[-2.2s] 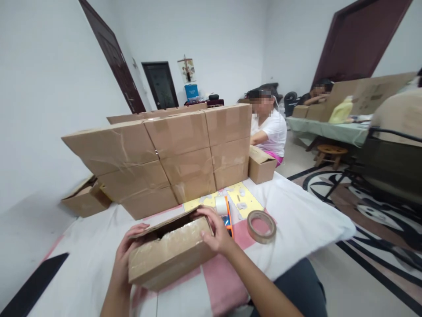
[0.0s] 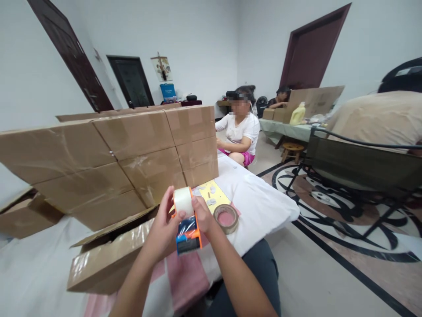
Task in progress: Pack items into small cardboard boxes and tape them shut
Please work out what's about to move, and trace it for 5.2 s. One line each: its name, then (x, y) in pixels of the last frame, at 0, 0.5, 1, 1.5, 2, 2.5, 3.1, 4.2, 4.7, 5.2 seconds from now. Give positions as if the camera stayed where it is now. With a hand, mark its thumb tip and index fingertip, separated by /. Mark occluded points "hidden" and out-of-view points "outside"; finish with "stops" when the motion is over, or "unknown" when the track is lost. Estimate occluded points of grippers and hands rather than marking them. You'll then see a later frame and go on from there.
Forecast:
orange and blue tape dispenser: (187, 220) (195, 212) (201, 211) (199, 212) (203, 208) (213, 203) stops
strip of clear tape: hidden hidden hidden hidden (203, 244) (220, 248) (214, 252) (206, 245) (204, 240) (203, 240)
left hand: (184, 210)/(171, 189) (191, 220)/(195, 222) (194, 227)/(200, 225) (199, 233)/(202, 228) (205, 234)/(202, 222) (222, 250)/(221, 235) (214, 255)/(214, 240) (204, 250)/(205, 230) (204, 247)/(208, 235) (204, 248)/(207, 234)
right hand: (192, 197)/(182, 210) (207, 196)/(189, 204) (213, 206)/(192, 206) (211, 206)/(194, 206) (212, 203)/(201, 210) (225, 190)/(219, 201) (211, 190)/(209, 196) (213, 189)/(209, 192) (211, 186)/(209, 189) (210, 187)/(210, 189)

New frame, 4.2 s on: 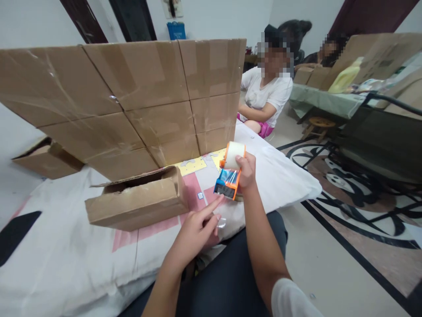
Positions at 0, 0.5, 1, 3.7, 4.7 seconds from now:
strip of clear tape: (222, 210) (219, 205) (218, 204) (214, 207) (213, 213)
left hand: (220, 214)/(220, 195) (218, 210)/(222, 200) (218, 211)/(222, 199) (216, 210)/(217, 196) (210, 219)/(208, 198)

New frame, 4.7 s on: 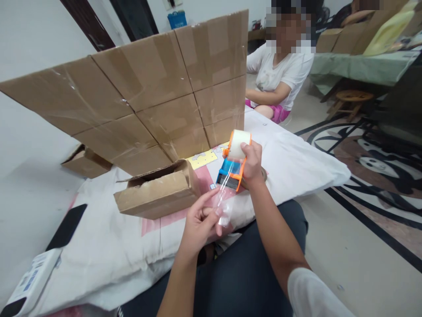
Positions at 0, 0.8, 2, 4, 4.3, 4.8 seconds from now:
orange and blue tape dispenser: (234, 161) (233, 162) (228, 165) hidden (223, 168) (226, 165)
left hand: (220, 207)/(218, 189) (220, 207)/(224, 190) (217, 205)/(223, 192) (221, 209)/(230, 195) (222, 207)/(230, 194) (221, 208)/(225, 190)

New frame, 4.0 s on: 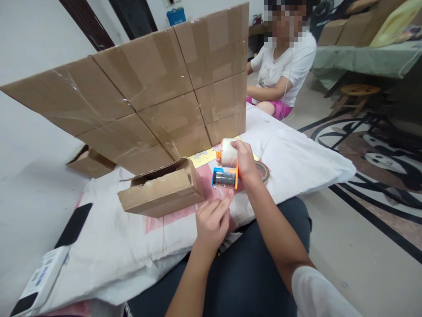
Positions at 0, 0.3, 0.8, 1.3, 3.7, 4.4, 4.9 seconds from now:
orange and blue tape dispenser: hidden (226, 166) (228, 163) (235, 159) (218, 161) stops
left hand: (224, 207)/(233, 193) (224, 205)/(233, 191) (224, 206)/(227, 187) (234, 208)/(242, 195) unknown

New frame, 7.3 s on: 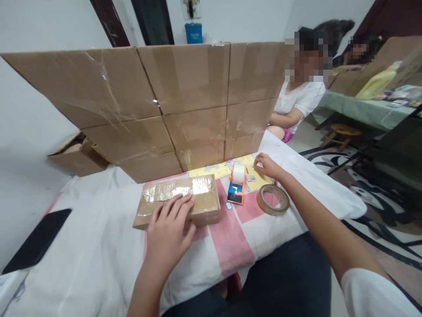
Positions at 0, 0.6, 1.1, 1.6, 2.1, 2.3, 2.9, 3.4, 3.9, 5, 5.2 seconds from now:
small cardboard box: (178, 202) (181, 203) (187, 202) (186, 203) (187, 203) (188, 206) (184, 215) stops
strip of clear tape: (200, 185) (201, 186) (202, 186) (201, 185) (203, 187) (203, 193) hidden hidden hidden hidden hidden
small blue and white sticker: (229, 206) (229, 206) (221, 203) (212, 200) (212, 201) (214, 210) (207, 234) (208, 233) hidden hidden hidden
left hand: (188, 220)/(194, 204) (190, 221)/(194, 205) (192, 221)/(195, 204) (193, 222)/(194, 204) (193, 223)/(194, 208) (192, 226)/(192, 213) (211, 237)/(204, 236) stops
right hand: (256, 168)/(254, 168) (228, 194)/(227, 196) (223, 197)/(217, 199) (220, 210)/(215, 211) (222, 206)/(216, 201) (220, 211)/(217, 189) (214, 234)/(210, 209) (214, 232)/(211, 211) (213, 234)/(212, 211) stops

